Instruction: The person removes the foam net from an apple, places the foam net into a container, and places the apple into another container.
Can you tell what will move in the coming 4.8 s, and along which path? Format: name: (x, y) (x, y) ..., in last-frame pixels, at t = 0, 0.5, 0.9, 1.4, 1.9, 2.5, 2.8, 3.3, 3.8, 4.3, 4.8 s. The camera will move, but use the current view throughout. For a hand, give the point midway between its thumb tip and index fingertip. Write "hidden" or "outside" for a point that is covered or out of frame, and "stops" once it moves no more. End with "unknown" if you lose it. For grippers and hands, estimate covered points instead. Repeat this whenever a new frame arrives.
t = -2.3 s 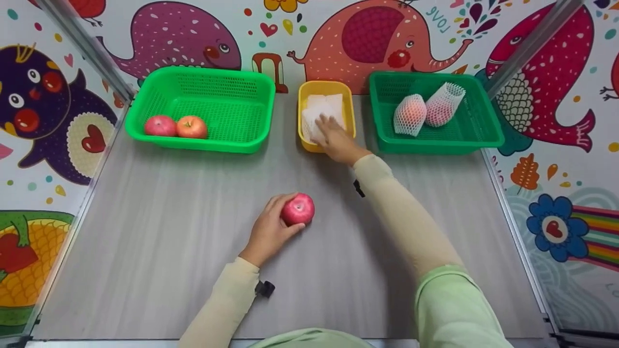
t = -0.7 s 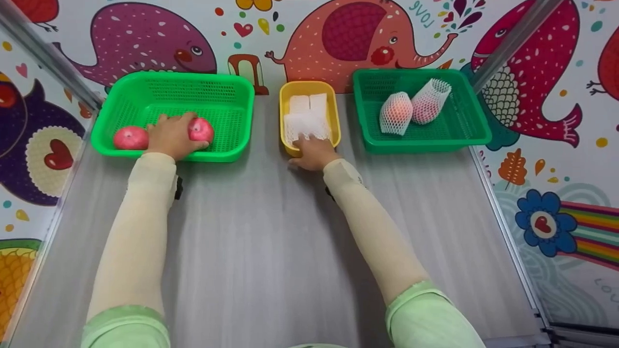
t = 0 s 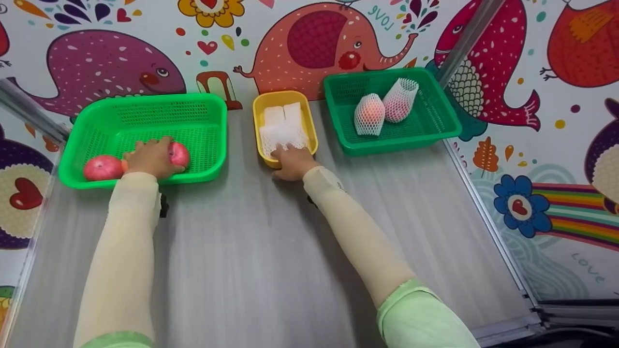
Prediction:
white foam net: (399, 101) (399, 101) (399, 101) (399, 101) (400, 95) (391, 96) (391, 94) (401, 105) (399, 107) (403, 108) (410, 107)
left hand: (176, 157) (196, 171) (214, 237) (229, 230) (210, 237) (208, 235) (205, 234) (205, 232) (206, 233) (207, 235) (212, 239)
right hand: (271, 169) (278, 170) (327, 190) (387, 119) (398, 112) (390, 98) (390, 101) (410, 106) (401, 108) (407, 104) (411, 99)

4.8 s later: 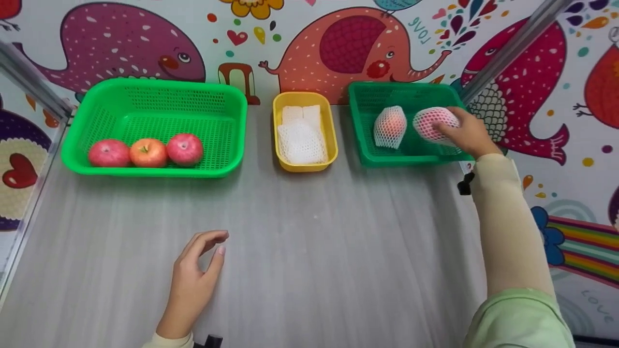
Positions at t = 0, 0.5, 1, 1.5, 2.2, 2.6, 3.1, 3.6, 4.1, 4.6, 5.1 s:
red apple: (434, 125) (432, 147) (368, 203) (299, 238) (288, 233) (273, 227) (270, 230) (271, 231) (272, 231) (205, 152) (132, 122)
white foam net: (437, 126) (434, 147) (370, 202) (305, 237) (294, 232) (298, 220) (315, 159) (320, 131) (315, 134) stops
left hand: (226, 244) (253, 266) (283, 262) (282, 235) (276, 232) (269, 229) (268, 232) (269, 234) (271, 233) (207, 151) (129, 121)
right hand: (439, 118) (438, 139) (370, 193) (305, 223) (300, 229) (314, 215) (334, 166) (312, 153) stops

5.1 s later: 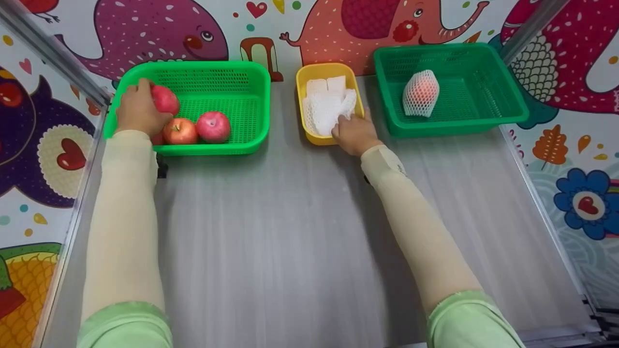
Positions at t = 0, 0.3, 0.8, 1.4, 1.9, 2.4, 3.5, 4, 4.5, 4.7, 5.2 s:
red-yellow apple: (422, 92) (422, 92) (422, 92) (422, 92) (422, 92) (420, 92) (423, 99) (437, 80) (430, 133) (393, 165) (333, 215)
white foam net: (421, 94) (421, 94) (421, 94) (421, 94) (421, 94) (419, 94) (423, 100) (437, 81) (430, 133) (394, 165) (333, 216)
left hand: (160, 101) (162, 107) (164, 110) (182, 132) (215, 229) (197, 234) (200, 232) (202, 233) (220, 250) (235, 254) (299, 241)
right hand: (338, 129) (337, 127) (339, 130) (377, 127) (427, 105) (422, 85) (427, 86) (446, 66) (435, 116) (394, 153) (323, 208)

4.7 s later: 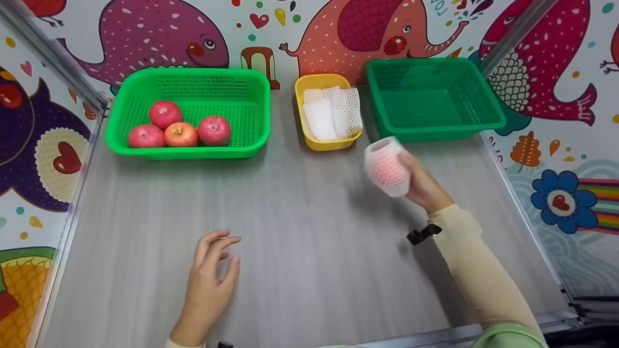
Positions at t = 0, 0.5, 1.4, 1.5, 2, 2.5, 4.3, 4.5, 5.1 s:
red-yellow apple: (388, 167) (332, 217) (330, 221) (330, 223) (318, 226) (299, 231) (252, 173) (208, 123) (198, 107)
white foam net: (388, 167) (331, 218) (330, 223) (331, 224) (327, 226) (348, 170) (316, 95) stops
left hand: (240, 252) (302, 239) (320, 226) (322, 226) (311, 231) (297, 235) (251, 178) (212, 124) (200, 109)
right hand: (389, 155) (322, 208) (333, 223) (334, 224) (341, 221) (368, 163) (299, 112) (303, 109) (327, 142)

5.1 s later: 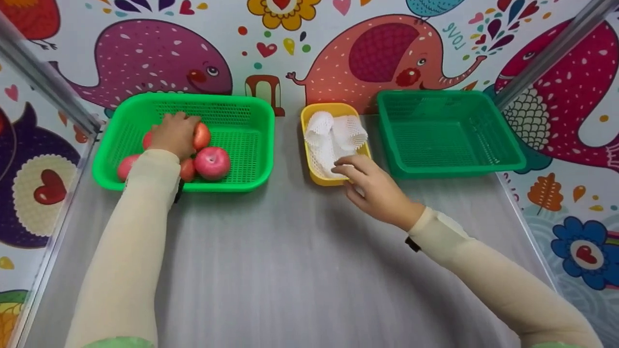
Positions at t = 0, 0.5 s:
right hand: (335, 184) (366, 211)

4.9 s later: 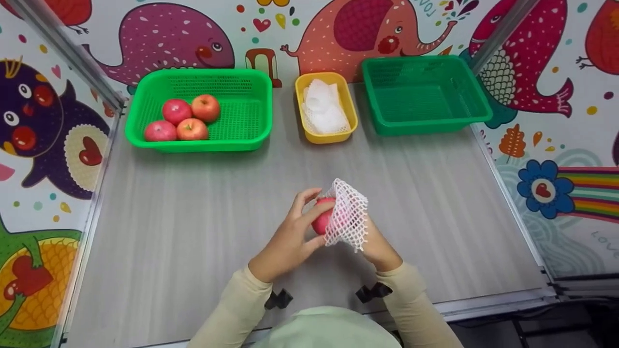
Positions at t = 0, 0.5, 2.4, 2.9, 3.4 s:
red apple: (330, 217) (330, 233) (399, 100) (398, 106) (398, 106)
red-yellow apple: (192, 130) (192, 130) (200, 128) (226, 125) (307, 203)
white foam net: hidden (328, 228) (398, 99) stops
white foam net: (321, 99) (321, 99) (321, 99) (315, 95) (301, 163)
left hand: (333, 225) (306, 229) (204, 128) (233, 128) (320, 205)

